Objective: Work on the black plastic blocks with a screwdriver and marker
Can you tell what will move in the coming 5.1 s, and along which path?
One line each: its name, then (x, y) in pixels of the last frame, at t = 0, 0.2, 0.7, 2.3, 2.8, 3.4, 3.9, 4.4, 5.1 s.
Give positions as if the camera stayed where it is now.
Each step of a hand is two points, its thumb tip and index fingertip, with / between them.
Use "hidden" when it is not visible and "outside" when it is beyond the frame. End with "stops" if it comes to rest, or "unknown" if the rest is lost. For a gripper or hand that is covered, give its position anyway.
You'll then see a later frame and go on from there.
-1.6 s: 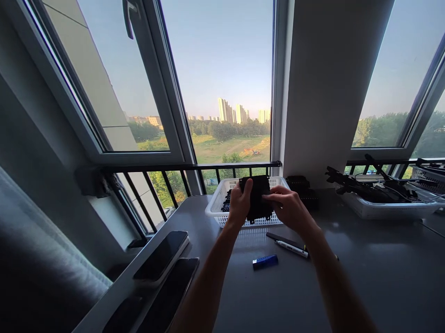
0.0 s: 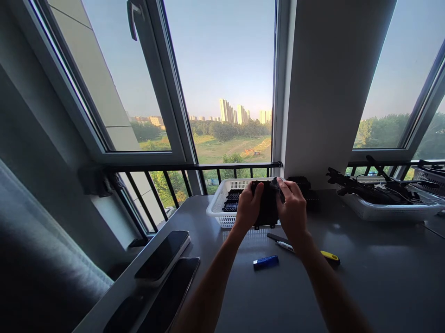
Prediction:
black plastic block: (266, 203) (267, 203) (267, 204) (257, 196) (260, 200) (262, 197) (265, 203) (261, 198) (259, 180)
dark gray scraping tool: (280, 191) (279, 191) (281, 191) (264, 212) (279, 192) (262, 209) (285, 190) (262, 215) (284, 188)
left hand: (263, 183)/(263, 191) (262, 183)/(263, 191) (264, 184)/(264, 190) (244, 178)/(251, 187) (248, 178)/(257, 185) (239, 179)/(264, 185) (247, 178)/(267, 185) (243, 178)/(261, 187) (259, 186)/(253, 179)
right hand: (278, 191)/(274, 177) (277, 191)/(274, 178) (277, 190)/(273, 178) (266, 210)/(250, 210) (277, 193)/(269, 183) (262, 209)/(248, 207) (281, 192)/(273, 183) (266, 214)/(250, 214) (276, 186)/(277, 184)

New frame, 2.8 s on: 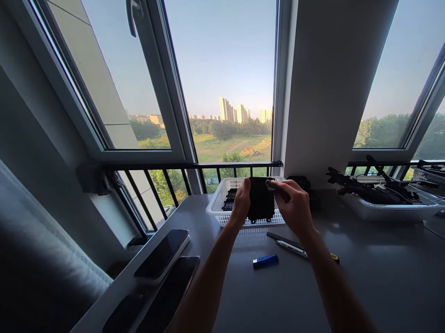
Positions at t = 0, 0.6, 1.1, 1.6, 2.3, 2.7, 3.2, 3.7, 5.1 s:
black plastic block: (261, 199) (263, 196) (265, 202) (261, 197) (259, 179) (271, 191) (268, 193) (270, 196) (274, 198)
dark gray scraping tool: (280, 191) (262, 208) (286, 190) (263, 214) (284, 187) (296, 185) (294, 184) (296, 185) (303, 183)
left hand: (249, 177)/(257, 184) (239, 178)/(264, 184) (248, 177)/(268, 184) (243, 177)/(261, 186) (260, 185)/(253, 178) (270, 196)/(268, 187) (272, 190)/(268, 184) (275, 193)/(270, 187) (278, 207)/(274, 192)
right hand: (277, 192)/(270, 182) (263, 209)/(248, 206) (281, 191)/(274, 182) (266, 213)/(250, 213) (277, 185)/(278, 184) (287, 180)/(288, 180) (286, 181)/(287, 182) (288, 181)/(290, 183) (296, 180)/(298, 185)

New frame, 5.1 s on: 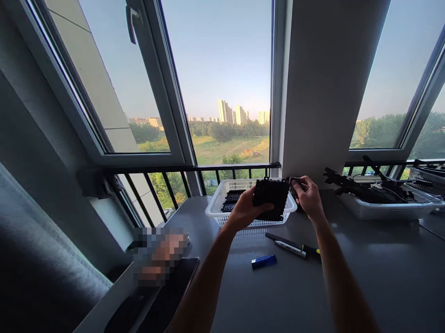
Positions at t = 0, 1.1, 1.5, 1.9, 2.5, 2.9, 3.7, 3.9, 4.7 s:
black plastic block: (271, 199) (275, 207) (261, 219) (260, 220) (259, 220) (257, 220) (260, 221) (263, 223) (260, 221)
dark gray scraping tool: (300, 184) (279, 272) stops
white marker: (290, 248) (290, 248) (290, 248) (290, 248) (290, 248) (285, 249) (295, 222) (282, 230) (284, 230)
left hand: (274, 208)/(271, 193) (262, 212)/(265, 206) (256, 235)/(255, 228) (253, 236)/(254, 230) (254, 237)/(252, 231) (252, 235)/(250, 230) (254, 236)/(252, 231) stops
right hand: (293, 182)/(295, 186) (282, 219)/(278, 215) (269, 231)/(267, 228) (269, 232)/(268, 235) (277, 230)/(278, 237) (290, 250)/(287, 247) (287, 224)/(284, 219) (273, 231)/(273, 236) (273, 232)/(273, 234)

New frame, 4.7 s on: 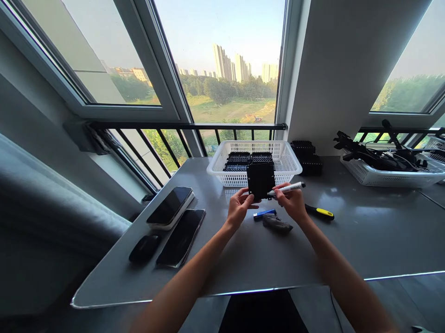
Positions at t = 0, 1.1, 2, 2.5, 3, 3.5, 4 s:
black plastic block: (261, 180) (269, 188) (272, 190) (258, 184) (268, 199) (252, 181) (239, 149)
white marker: (287, 189) (289, 198) (299, 189) (292, 198) (292, 219) stops
left hand: (256, 195)/(254, 190) (262, 199)/(260, 194) (264, 201)/(262, 195) (249, 193)/(250, 190) (253, 195)/(257, 194) (236, 169)/(233, 170) (226, 148)/(229, 146)
right hand: (275, 191)/(274, 193) (277, 195)/(276, 194) (289, 182)/(288, 178) (289, 204)/(284, 188) (294, 205)/(289, 197) (269, 181)/(270, 187) (247, 150)/(247, 152)

